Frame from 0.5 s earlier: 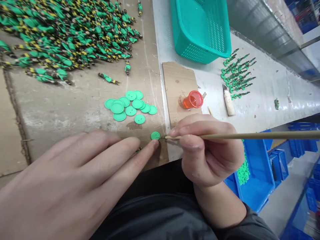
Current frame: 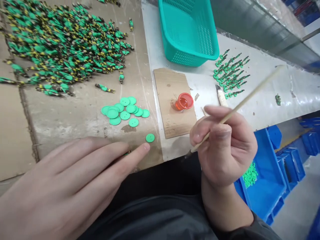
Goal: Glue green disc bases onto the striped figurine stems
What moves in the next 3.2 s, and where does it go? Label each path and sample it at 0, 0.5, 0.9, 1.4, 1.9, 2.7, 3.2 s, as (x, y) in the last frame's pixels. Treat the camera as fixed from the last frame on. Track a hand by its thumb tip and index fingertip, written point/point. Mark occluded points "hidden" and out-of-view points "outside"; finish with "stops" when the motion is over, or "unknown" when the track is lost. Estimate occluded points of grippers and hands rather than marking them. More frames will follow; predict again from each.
wooden-handled glue brush: (233, 112) (297, 149) (233, 122) (223, 122) (223, 121) (220, 120) (212, 122)
green, yellow and black figurine: (136, 146) (139, 140) (142, 134) (149, 136) (151, 136) (153, 137) hidden
right hand: (217, 126)/(214, 107) (246, 143)/(245, 137) (205, 139)/(196, 142) (201, 138)/(196, 142) (202, 138)/(196, 142) (198, 136)/(196, 141) (198, 138)/(190, 144)

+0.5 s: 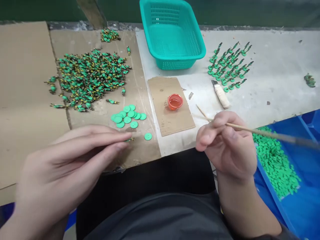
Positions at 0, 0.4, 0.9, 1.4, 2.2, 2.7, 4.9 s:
wooden-handled glue brush: (260, 132) (207, 114) (201, 116) (202, 114) (200, 114) (193, 116) (167, 111)
green, yellow and black figurine: (138, 138) (138, 134) (144, 135) (145, 135) (146, 135) hidden (147, 137)
right hand: (217, 133)/(212, 126) (180, 132)/(172, 135) (179, 131)/(174, 136) (180, 132)/(175, 136) (179, 131)/(175, 135) (177, 133)/(172, 138) (166, 129)/(153, 131)

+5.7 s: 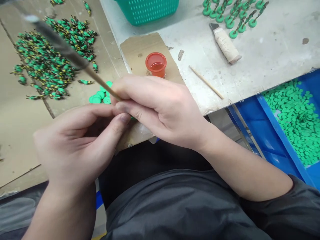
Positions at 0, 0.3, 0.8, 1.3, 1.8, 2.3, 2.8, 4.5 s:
wooden-handled glue brush: (82, 65) (110, 60) (91, 74) (142, 47) (132, 62) (113, 68) (208, 46) (169, 85)
green disc base: (134, 117) (134, 117) (135, 117) (136, 117) (135, 117) (135, 117) (136, 117) (111, 102)
left hand: (124, 117)/(122, 110) (128, 117)/(126, 111) (126, 118)/(126, 113) (126, 117)/(126, 114) stops
right hand: (123, 104)/(108, 106) (125, 105)/(119, 116) (123, 110)/(109, 123) (128, 96)/(130, 105) (118, 107)/(129, 113) (124, 110)/(126, 116) (163, 90)/(179, 104) (151, 93)/(164, 106)

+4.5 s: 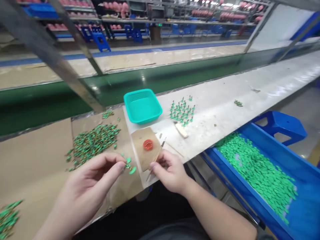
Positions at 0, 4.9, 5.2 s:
wooden-handled glue brush: (157, 159) (138, 173) (131, 175)
green disc base: (133, 171) (120, 175) (119, 176)
green, yellow and black figurine: (127, 165) (87, 206) (87, 196)
left hand: (127, 160)/(124, 166) (91, 205)/(95, 201) (87, 196)/(93, 192)
right hand: (149, 165)/(155, 168) (130, 177)/(126, 185) (124, 175)/(123, 184)

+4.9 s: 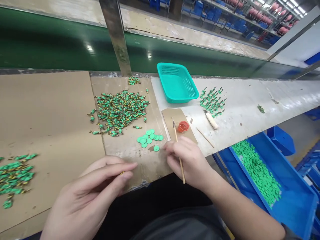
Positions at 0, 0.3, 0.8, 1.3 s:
wooden-handled glue brush: (178, 151) (167, 151) (164, 149) (180, 151)
green disc base: (157, 149) (156, 150) (161, 151) (166, 152)
green, yellow and black figurine: (122, 173) (123, 163) (120, 163) (127, 163)
left hand: (130, 173)/(128, 170) (126, 163)/(127, 160) (120, 163)/(120, 159) (127, 164)/(128, 160)
right hand: (168, 153)/(166, 161) (159, 150)/(159, 159) (157, 149)/(154, 155) (171, 152)/(170, 159)

